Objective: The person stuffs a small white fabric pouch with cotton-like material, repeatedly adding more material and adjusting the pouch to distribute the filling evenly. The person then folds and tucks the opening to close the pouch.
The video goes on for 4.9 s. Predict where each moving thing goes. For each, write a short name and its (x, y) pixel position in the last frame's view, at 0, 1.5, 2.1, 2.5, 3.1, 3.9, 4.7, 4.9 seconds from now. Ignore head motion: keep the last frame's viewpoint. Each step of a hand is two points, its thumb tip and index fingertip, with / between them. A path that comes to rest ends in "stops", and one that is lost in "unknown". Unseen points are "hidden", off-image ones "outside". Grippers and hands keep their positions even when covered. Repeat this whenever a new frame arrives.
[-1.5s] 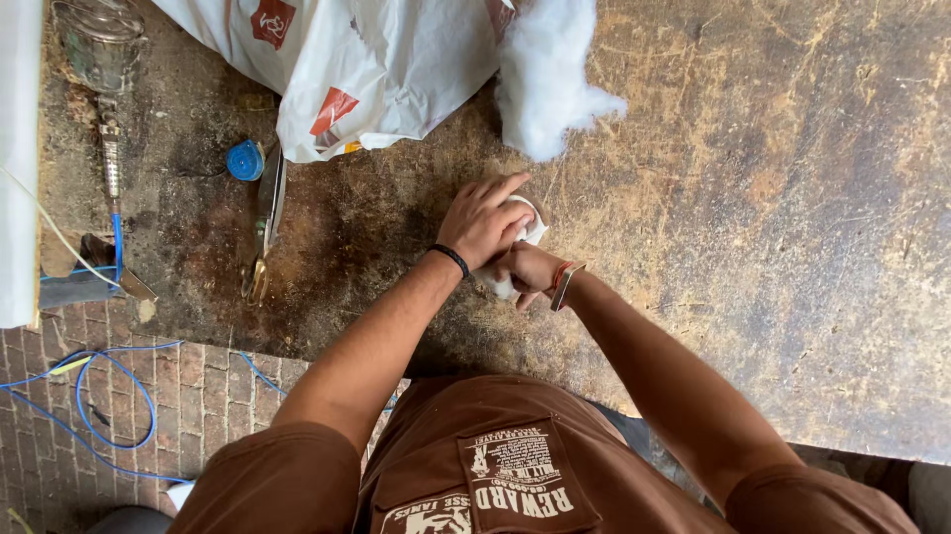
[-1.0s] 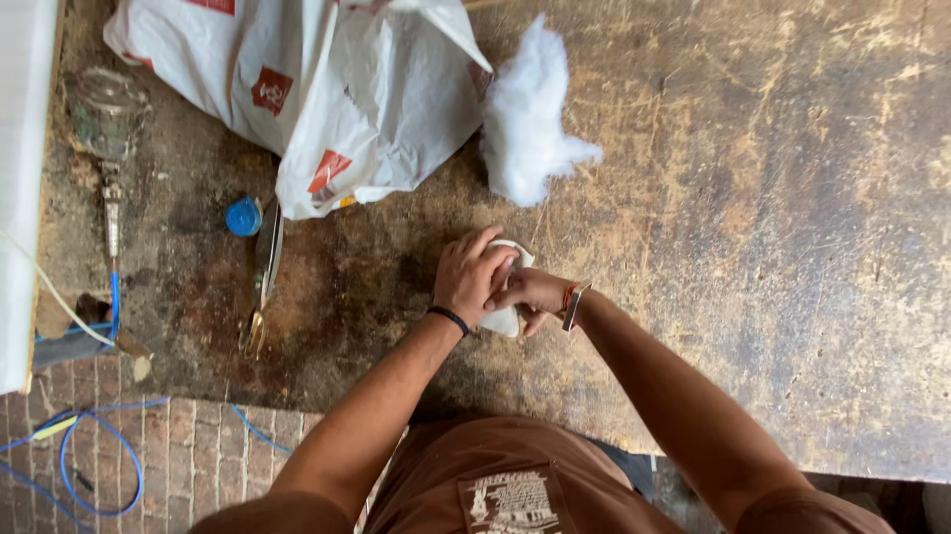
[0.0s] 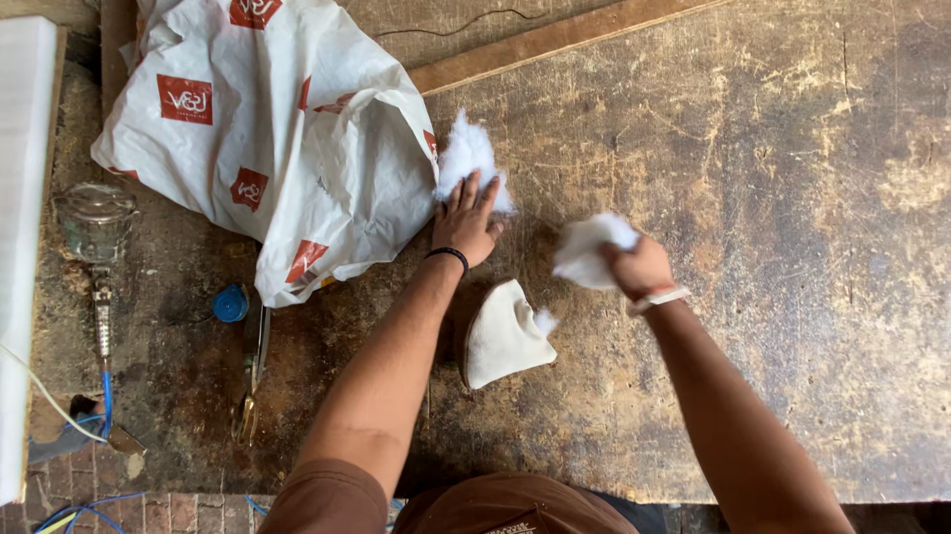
small white fabric pouch: (504, 337) (458, 362) (467, 359) (489, 344) (476, 348) (464, 332) (476, 318) (472, 320)
white cotton tuft: (593, 249) (485, 326) (504, 309) (603, 299) (501, 336) (517, 332) (500, 300) (492, 291)
left hand: (501, 224)/(499, 177) (461, 307)/(456, 291) (475, 314)/(469, 284) (504, 337)/(487, 315) (489, 307)/(484, 292) (499, 302)/(493, 295) (485, 290)/(472, 279) (484, 282)/(472, 272)
right hand: (605, 243)/(617, 229) (497, 373)/(483, 349) (512, 316)/(503, 295) (602, 304)/(624, 295) (501, 374)/(502, 355) (531, 357)/(543, 335) (508, 337)/(521, 300) (480, 354)/(498, 333)

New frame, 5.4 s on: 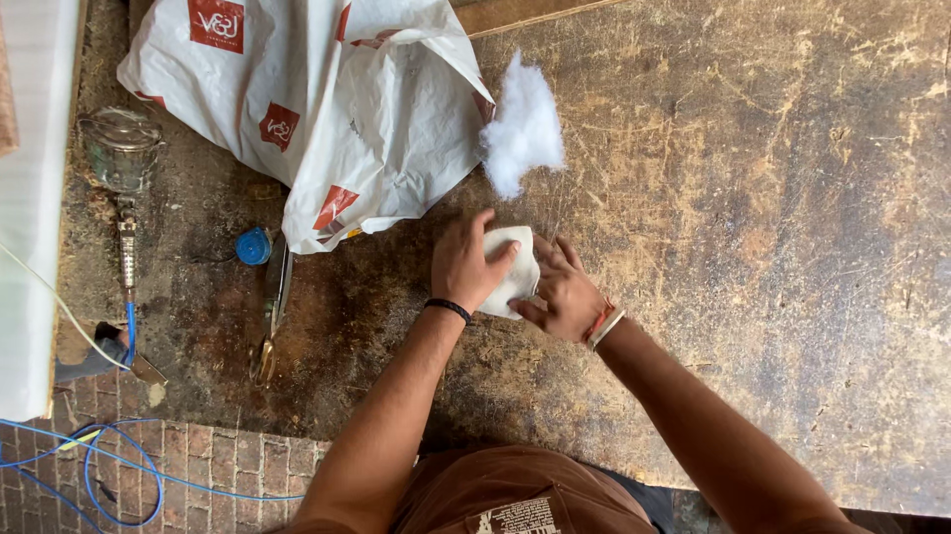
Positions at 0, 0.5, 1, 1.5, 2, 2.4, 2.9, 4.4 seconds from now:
small white fabric pouch: (505, 271) (500, 252) (513, 293) (507, 293) (490, 293) (486, 262) (473, 273) (495, 256)
elongated white cotton clump: (522, 128) (522, 128) (505, 144) (603, 268) (515, 276) (511, 267) (505, 253) hidden
left hand: (513, 244)/(487, 213) (507, 230)/(474, 198) (519, 238)/(513, 224) (519, 273)/(501, 269) (509, 263)/(507, 258) (514, 263)/(515, 259) (487, 264)/(486, 249) (502, 264)/(479, 228)
right hand: (508, 308)/(508, 286) (508, 275)/(518, 262) (509, 159)/(506, 118) (612, 283)/(615, 258) (492, 327)/(519, 307) (475, 317)/(496, 288) (456, 312)/(489, 295) (544, 251)/(525, 249)

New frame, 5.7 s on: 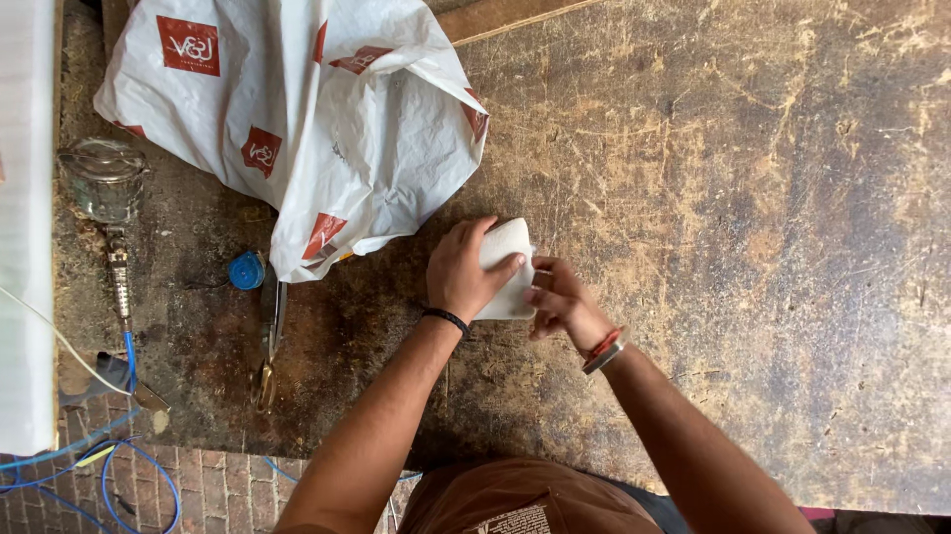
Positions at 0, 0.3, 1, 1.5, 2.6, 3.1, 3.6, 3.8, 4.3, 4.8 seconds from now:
small white fabric pouch: (505, 268) (505, 273) (504, 273) (493, 273) (439, 311) (439, 311) hidden hidden hidden hidden
left hand: (520, 257)/(491, 218) (517, 256)/(490, 216) (519, 256)/(499, 216) (529, 259)/(505, 220) (442, 442)/(433, 429) outside outside outside outside outside
right hand: (526, 292)/(524, 274) (516, 285)/(518, 286) (497, 310)/(504, 299) (484, 308)/(483, 303) (629, 354)/(623, 346) (532, 446)/(526, 444) outside outside outside outside

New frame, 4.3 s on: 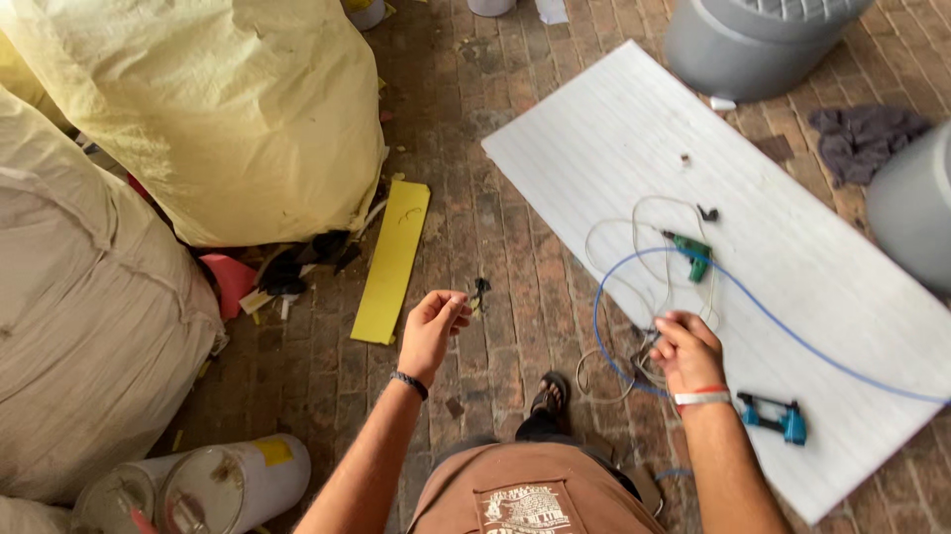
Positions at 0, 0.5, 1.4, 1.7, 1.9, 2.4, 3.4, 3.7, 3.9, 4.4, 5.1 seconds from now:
left hand: (456, 299)/(464, 301) (441, 116)/(437, 119) outside outside outside outside outside outside outside outside outside
right hand: (659, 323)/(669, 318) (620, 68)/(624, 77) outside outside outside outside outside outside outside outside outside

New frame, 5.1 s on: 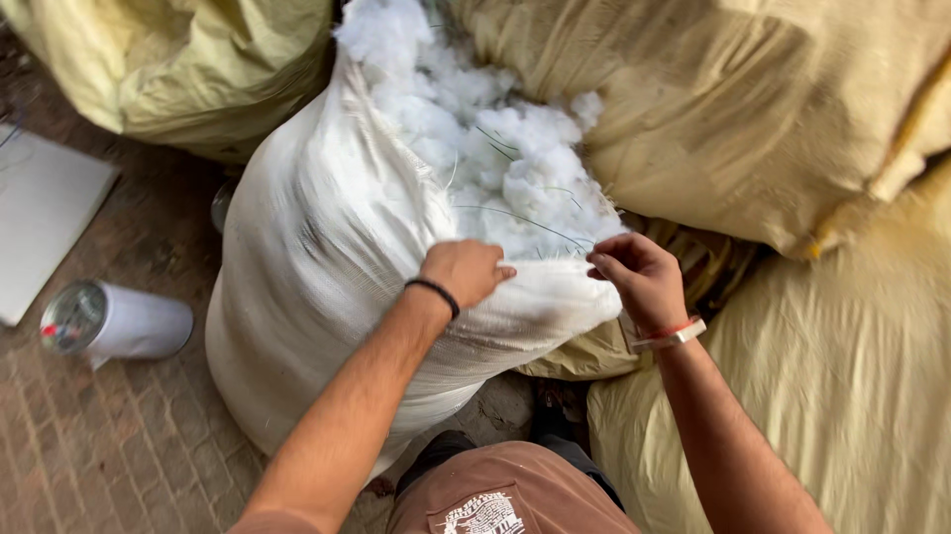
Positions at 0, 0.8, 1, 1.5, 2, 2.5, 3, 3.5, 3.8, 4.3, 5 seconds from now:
fluffy white cotton wad: hidden (483, 250) (527, 203) (600, 152) (608, 170) (544, 203) (316, 406) outside outside outside outside
left hand: (514, 270)/(494, 267) (459, 298)/(420, 262) (490, 287)/(434, 229) (492, 246)/(464, 202) (451, 252)/(443, 228) (434, 226)/(396, 217) (327, 501)/(224, 455) outside outside outside outside
right hand: (599, 258)/(598, 250) (491, 248)/(483, 236) (529, 180)/(514, 179) (606, 127)/(586, 120) (599, 146)/(580, 137) (543, 189)/(519, 179) (366, 369)/(342, 365) outside outside outside outside

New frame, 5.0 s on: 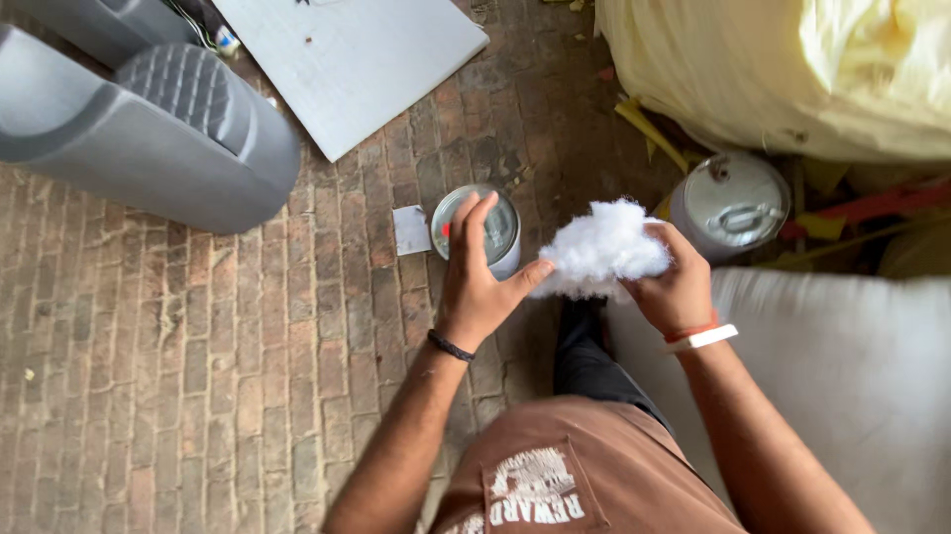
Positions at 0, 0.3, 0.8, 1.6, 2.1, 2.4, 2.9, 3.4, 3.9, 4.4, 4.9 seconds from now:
fluffy white cotton wad: (602, 249) (574, 100) outside outside outside outside outside outside outside outside outside
left hand: (547, 265)/(488, 196) (584, 110)/(563, 64) outside outside outside outside outside outside outside outside outside
right hand: (614, 268)/(636, 227) (586, 142)/(590, 69) outside outside outside outside outside outside outside outside outside

